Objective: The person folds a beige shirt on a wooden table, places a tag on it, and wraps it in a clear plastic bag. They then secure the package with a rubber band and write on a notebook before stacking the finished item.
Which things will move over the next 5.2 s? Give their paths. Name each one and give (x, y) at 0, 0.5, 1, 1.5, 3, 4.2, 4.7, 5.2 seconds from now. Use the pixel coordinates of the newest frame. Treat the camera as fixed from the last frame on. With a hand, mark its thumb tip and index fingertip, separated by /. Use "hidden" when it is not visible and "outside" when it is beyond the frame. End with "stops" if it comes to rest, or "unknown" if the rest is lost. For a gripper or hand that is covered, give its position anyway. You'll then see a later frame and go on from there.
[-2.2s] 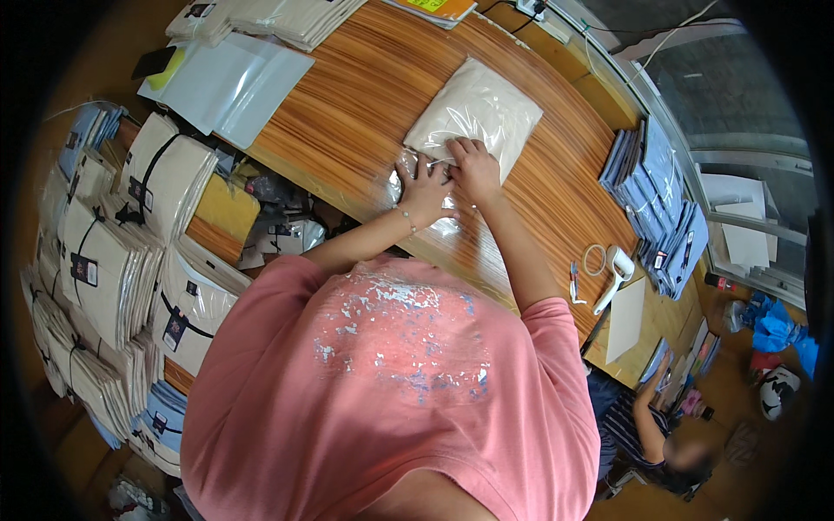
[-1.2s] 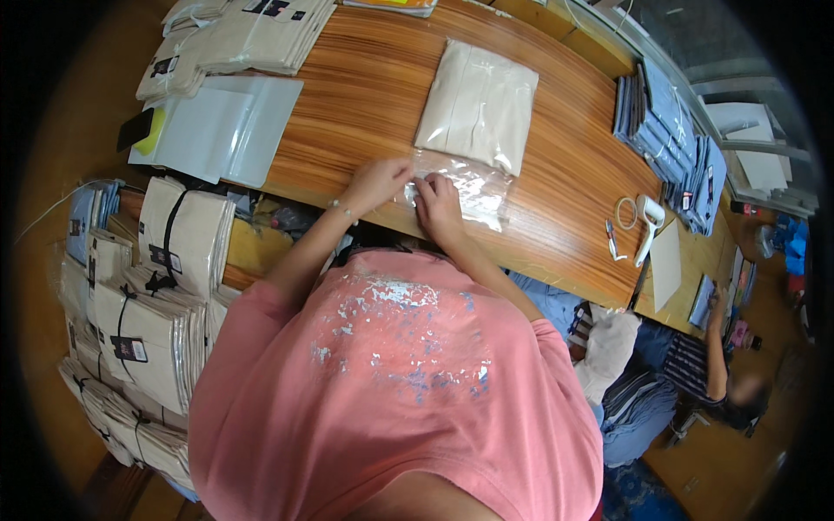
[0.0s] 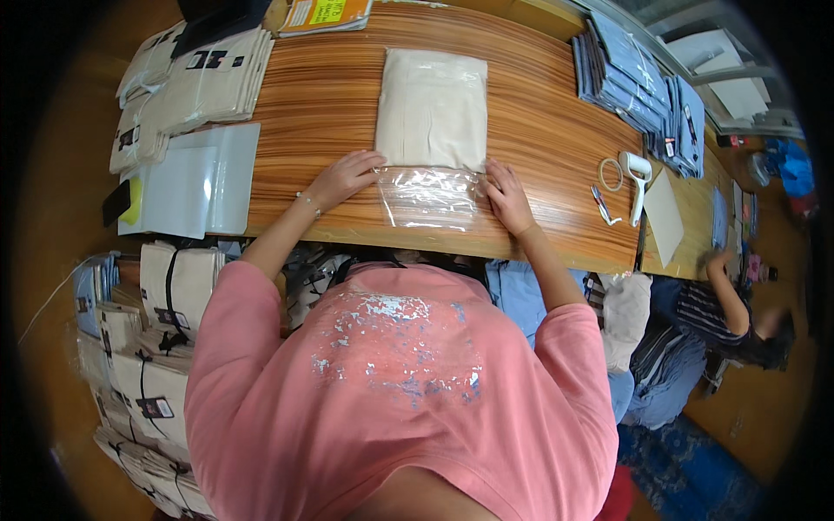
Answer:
beige shirt in clear plastic bag: (433, 112) (430, 112) (427, 110) (428, 110) (446, 81) (423, 101) (422, 107) (425, 127)
left hand: (369, 181)/(378, 174) (378, 173)/(376, 169) (374, 126)/(371, 131) (377, 125)/(370, 130) (399, 23)/(385, 7) (430, 74)/(426, 62) (431, 73)/(427, 63) (427, 73)/(420, 58)
right hand: (491, 194)/(487, 185) (476, 176)/(477, 173) (482, 134)/(475, 145) (479, 131)/(477, 140) (508, 44)/(516, 34) (433, 71)/(433, 60) (433, 72)/(433, 62) (438, 66)/(442, 50)

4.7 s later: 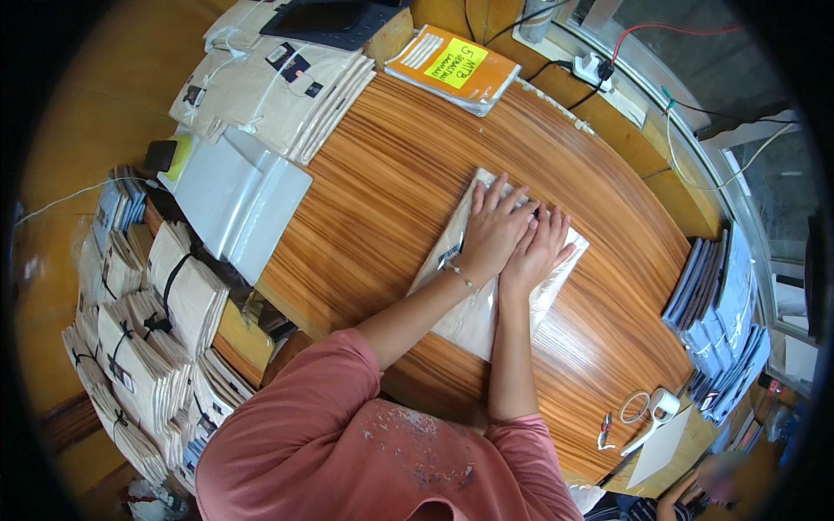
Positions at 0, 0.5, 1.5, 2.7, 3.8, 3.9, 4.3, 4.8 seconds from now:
beige shirt in clear plastic bag: (495, 264) (487, 281) (517, 261) (525, 264) (592, 295) (592, 295) (604, 363) (544, 508)
stack of bagged beige shirts: (205, 99) (205, 99) (205, 99) (201, 76) (431, 334) (436, 336) (458, 315) (464, 333)
white fabric tie string: hidden (208, 88) (208, 88) (195, 69) (453, 334) (461, 337) (489, 305) (504, 324)
left hand: (530, 223)/(533, 205) (526, 217)/(530, 189) (452, 168)/(435, 125) (195, 73)/(195, 81) (427, 419)/(442, 397) (373, 324)/(373, 301) (385, 320)/(347, 302) (495, 336)/(499, 326)
right hand: (533, 221)/(541, 205) (543, 218)/(559, 196) (545, 222)/(561, 197) (575, 283)/(598, 271) (521, 280)/(526, 254) (545, 277)/(560, 243) (581, 326)/(595, 305) (510, 349)/(517, 350)

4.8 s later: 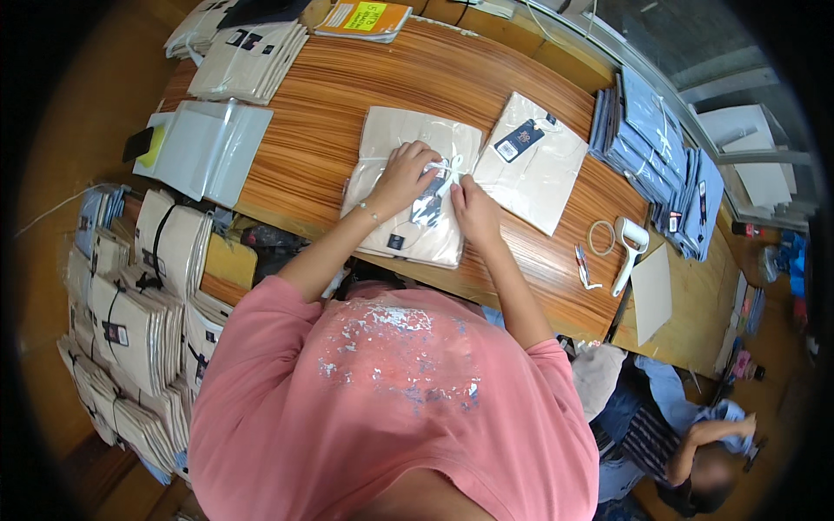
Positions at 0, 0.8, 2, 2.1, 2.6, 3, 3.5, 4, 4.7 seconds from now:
stack of bagged beige shirts: (413, 185) (409, 186) (401, 187) (400, 189) (350, 179) (366, 184) (394, 194) (403, 194) (406, 193)
small bunch of bagged beige shirts: hidden hidden (550, 234) (546, 234) (424, 187) (414, 184) (531, 267) (568, 275) (577, 286)
bagged beige shirt with tag: hidden hidden hidden hidden hidden hidden (394, 194) (406, 190) (247, 120)
white fabric tie string: (443, 168) (326, 140) (304, 142) stops
left hand: (436, 170)/(437, 162) (343, 146)/(335, 127) (362, 158)/(360, 150) (362, 157)/(361, 149) (357, 150)/(367, 150) (393, 172)/(387, 149) (524, 263)/(546, 226) (376, 157)/(356, 145) (238, 94)/(224, 81)
right hand: (455, 186)/(463, 191) (441, 213)/(467, 201) (592, 257)/(608, 233) (590, 254)/(606, 229) (478, 207)/(493, 190) (470, 197)/(473, 193) (540, 253)/(527, 236) (559, 255)/(551, 241) (565, 268)/(557, 253)

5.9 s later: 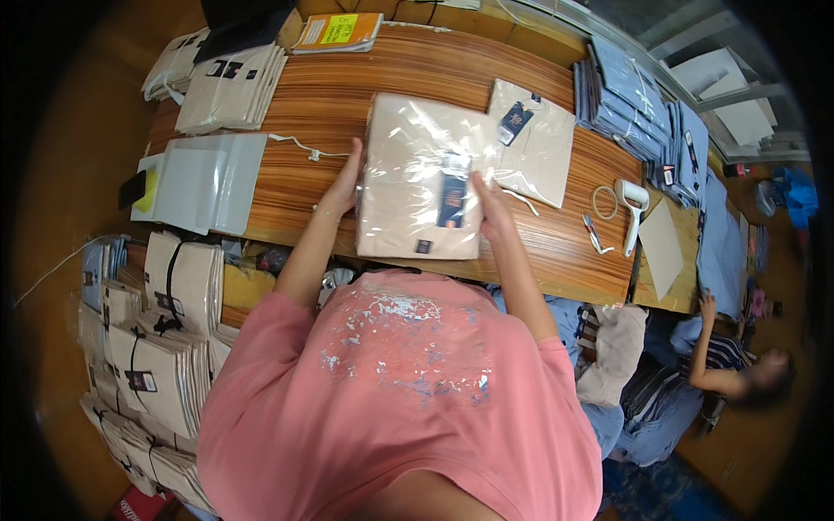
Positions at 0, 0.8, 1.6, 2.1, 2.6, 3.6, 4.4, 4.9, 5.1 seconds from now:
beige shirt in clear plastic bag: (533, 141) (534, 138) (410, 183) (420, 180) (428, 170) (422, 176) (424, 187) (428, 185) (432, 185)
stack of bagged beige shirts: hidden (419, 182) (421, 250) (415, 201) (423, 197) (423, 202) (421, 208) (422, 192) (426, 191)
left hand: (362, 139)/(385, 149) (387, 166)/(363, 140) (383, 160)/(380, 145) (417, 116)/(411, 99) (425, 124)/(424, 107) (427, 127)/(424, 111) (425, 125)/(424, 112) (429, 115)/(412, 96) (375, 115)/(367, 121)
right hand: (475, 173)/(466, 174) (568, 135)/(565, 133) (484, 177)/(492, 168) (428, 111)/(435, 98) (434, 120)/(439, 111) (432, 122)/(437, 112) (431, 122)/(434, 113) (457, 105)/(463, 99) (514, 127)/(501, 134)

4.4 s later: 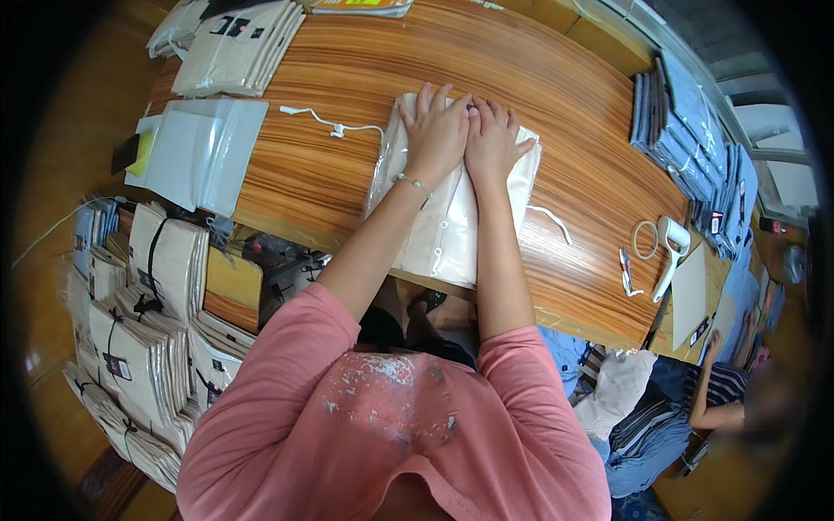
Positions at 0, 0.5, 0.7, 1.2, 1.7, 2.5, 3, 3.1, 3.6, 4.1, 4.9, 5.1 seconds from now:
stack of bagged beige shirts: (444, 215) (449, 195) (453, 193) (443, 191) (443, 191) (446, 196) (439, 205) (439, 205) (438, 204) (440, 210) (440, 197) (439, 199)
left hand: (465, 114)/(467, 97) (472, 103)/(455, 76) (405, 92)/(396, 96) (369, 193)/(347, 179) (447, 113)/(448, 65) (446, 129)/(462, 82) (454, 112)/(453, 93) (454, 112)/(454, 91) (455, 114)/(454, 94) (456, 114)/(450, 97) (459, 126)/(459, 98) (454, 132)/(454, 103)
right hand: (473, 111)/(478, 100) (509, 97)/(516, 91) (571, 137)/(551, 141) (542, 229)/(526, 227) (507, 122)/(509, 88) (482, 98)/(490, 79) (459, 115)/(468, 100) (460, 115)/(467, 101) (462, 120)/(465, 103) (460, 119)/(464, 104) (474, 122)/(490, 98) (466, 131)/(478, 107)

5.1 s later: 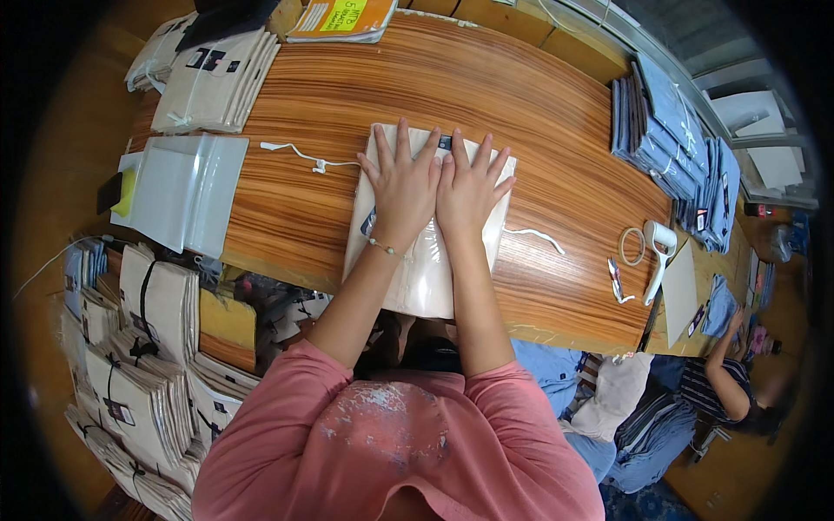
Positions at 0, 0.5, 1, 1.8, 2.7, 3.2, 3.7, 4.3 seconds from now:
white fabric tie string: (319, 164) (319, 164) (319, 164) (319, 164) (314, 199) (323, 218) (324, 204) (455, 222)
left hand: (437, 160)/(436, 130) (441, 152)/(436, 123) (409, 139)/(410, 148) (332, 212)/(331, 185) (287, 194)/(282, 194) (293, 217)/(293, 216) (301, 192)/(288, 212) (446, 238)/(443, 235)
right hand: (449, 158)/(459, 132) (447, 150)/(464, 125) (500, 140)/(479, 150) (534, 260)/(543, 235) (503, 243)/(500, 244) (521, 253)/(519, 253) (550, 241)/(552, 247) (458, 227)/(459, 231)

